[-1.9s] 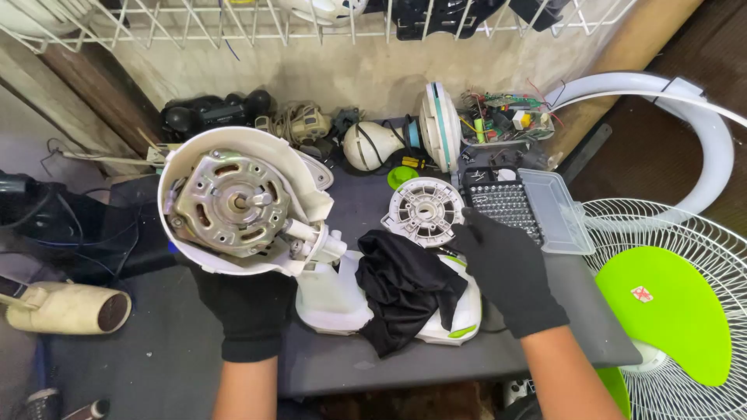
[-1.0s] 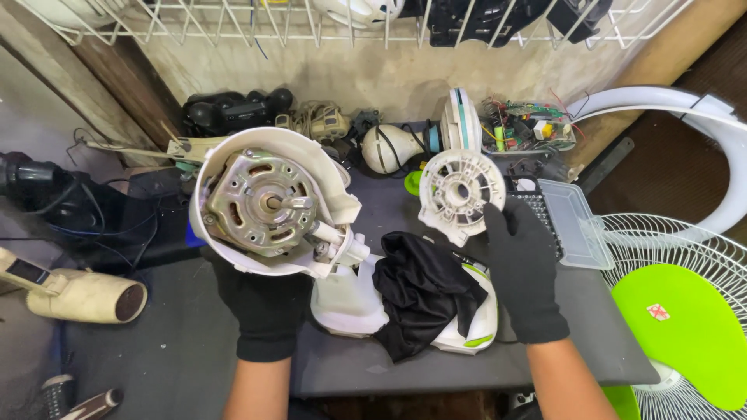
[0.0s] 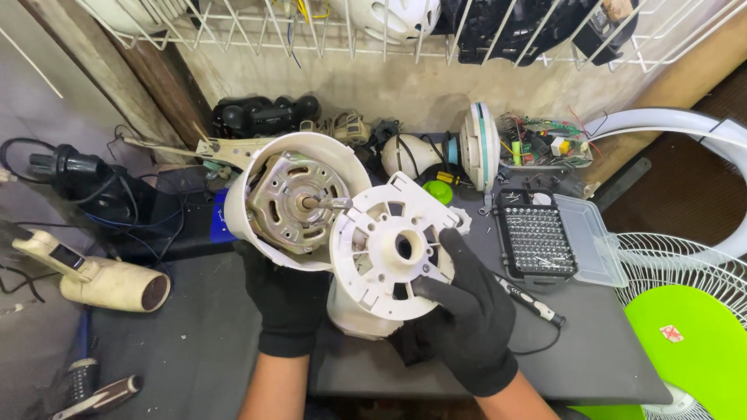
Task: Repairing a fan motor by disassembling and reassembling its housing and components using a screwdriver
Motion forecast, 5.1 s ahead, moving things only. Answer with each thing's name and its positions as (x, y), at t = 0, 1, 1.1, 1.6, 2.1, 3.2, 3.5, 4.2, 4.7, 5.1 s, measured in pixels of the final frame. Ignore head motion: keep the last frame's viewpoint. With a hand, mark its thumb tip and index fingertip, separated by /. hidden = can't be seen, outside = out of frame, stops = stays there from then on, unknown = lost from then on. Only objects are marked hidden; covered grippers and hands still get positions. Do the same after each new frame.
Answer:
white round slotted motor cover plate: (394, 249) (369, 244) (369, 247) (430, 225) (341, 212) (307, 204) (308, 201) (313, 206) (310, 202) (306, 199)
white fan body with motor housing: (299, 203) (300, 200) (301, 200) (304, 203) (270, 202) (254, 207) (253, 205) stops
right hand: (416, 302)/(425, 284) (383, 273)/(392, 224) (389, 270)/(389, 229) (444, 238)/(457, 219) (350, 236)/(392, 203) (296, 219)/(314, 178) (298, 220)/(313, 181) (295, 299)/(339, 162) (300, 276)/(332, 175) (290, 269)/(332, 169)

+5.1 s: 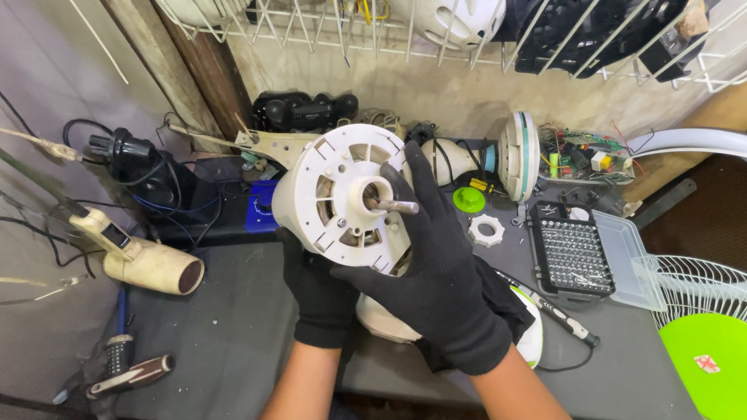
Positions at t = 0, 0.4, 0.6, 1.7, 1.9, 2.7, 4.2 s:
left hand: (284, 234)/(312, 195) (285, 234)/(317, 193) (284, 232)/(316, 194) (288, 244)/(323, 198) (294, 242)/(325, 199) (307, 247)/(326, 210) (320, 245)/(314, 208)
right hand: (335, 267)/(389, 171) (342, 275)/(377, 181) (337, 269)/(377, 182) (344, 269)/(386, 182) (341, 264)/(378, 183) (341, 274)/(382, 184) (343, 272)/(382, 195)

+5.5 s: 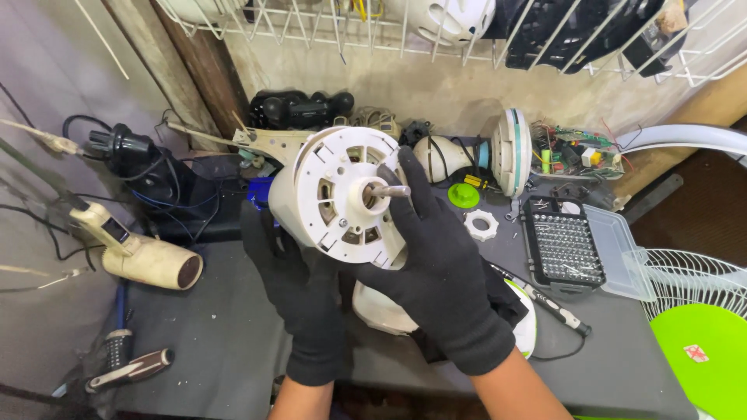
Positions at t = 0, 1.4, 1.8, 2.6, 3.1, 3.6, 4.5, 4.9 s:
left hand: (313, 241)/(248, 214) (296, 207)/(302, 143) (289, 213)/(298, 144) (292, 216)/(256, 152) (295, 225)/(259, 166) (293, 223)/(275, 165) stops

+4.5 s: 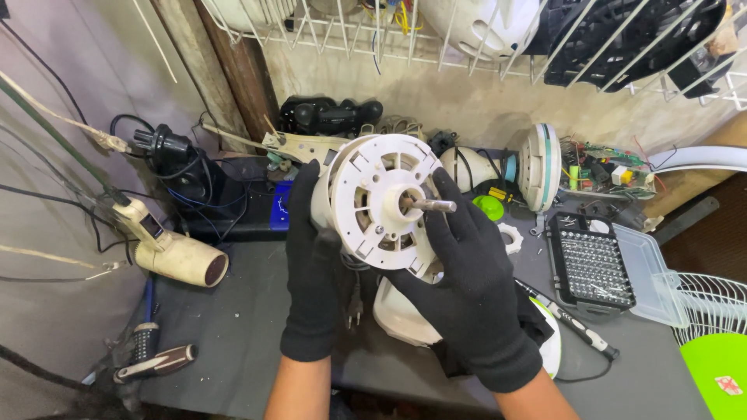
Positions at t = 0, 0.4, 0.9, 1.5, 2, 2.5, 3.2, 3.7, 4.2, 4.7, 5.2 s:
white fan body with motor housing: (326, 198) (326, 198) (327, 199) (327, 199) (327, 196) (331, 182) (339, 173) stops
left hand: (328, 231)/(308, 172) (331, 229)/(311, 172) (337, 240)/(314, 170) (338, 237)/(315, 171) (329, 220)/(326, 164) (354, 189)/(354, 153) (336, 181)/(353, 149) (331, 184)/(343, 150) (327, 185)/(337, 152) stops
right hand: (385, 260)/(420, 200) (387, 259)/(422, 196) (387, 257)/(411, 199) (379, 273)/(421, 202) (379, 273)/(414, 213) (381, 266)/(423, 208) (381, 274)/(423, 226) (385, 273)/(420, 220) (379, 270)/(427, 211) (383, 272)/(432, 213) (382, 268)/(429, 207)

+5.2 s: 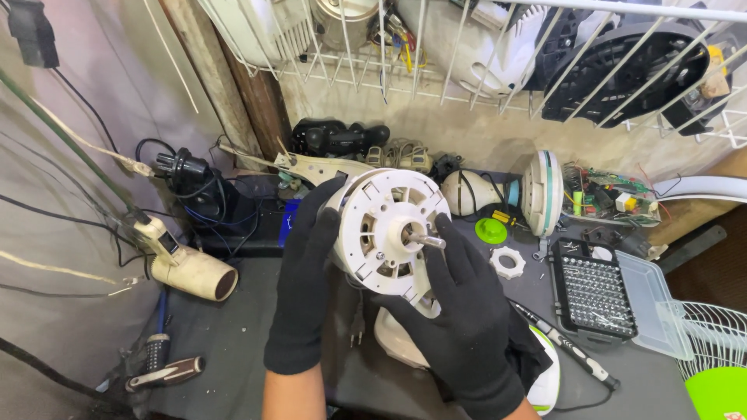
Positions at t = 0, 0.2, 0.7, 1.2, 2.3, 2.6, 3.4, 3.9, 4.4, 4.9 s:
left hand: (332, 215)/(338, 184) (330, 214)/(337, 184) (326, 216)/(335, 186) (326, 217)/(334, 185) (344, 236)/(330, 249) (353, 241)/(334, 257) (353, 233)/(335, 255) (347, 231)/(333, 254) (347, 233)/(330, 259) (350, 226)/(335, 254)
right hand: (379, 292)/(424, 236) (383, 289)/(423, 228) (385, 287)/(415, 231) (387, 293)/(420, 244) (389, 290)/(416, 246) (387, 291)/(416, 242) (390, 289)/(426, 237) (386, 286)/(434, 221) (386, 288)/(444, 221) (383, 283)/(438, 219)

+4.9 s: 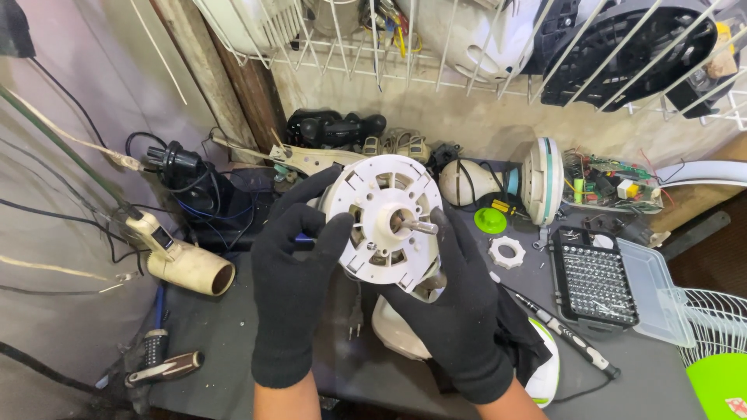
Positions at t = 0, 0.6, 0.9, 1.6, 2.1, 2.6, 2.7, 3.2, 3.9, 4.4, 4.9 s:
white fan body with motor housing: (327, 203) (326, 204) (327, 212) (321, 214) (318, 213) (317, 221) stops
left hand: (343, 218)/(328, 246) (347, 214)/(323, 247) (371, 233)/(331, 236) (367, 237)/(333, 227) (348, 225)/(327, 223) (354, 220)/(342, 182) (355, 221)/(343, 182) (352, 227)/(344, 191) (351, 225)/(343, 195) (352, 219)/(344, 191) (348, 218)/(341, 184)
right hand: (379, 274)/(434, 208) (383, 276)/(431, 214) (383, 271)/(422, 223) (378, 272)/(415, 225) (379, 276)/(414, 224) (384, 280)/(418, 231) (386, 280)/(418, 229) (385, 285)/(420, 232) (387, 290)/(424, 234) (381, 285)/(423, 228) (403, 305)/(439, 233)

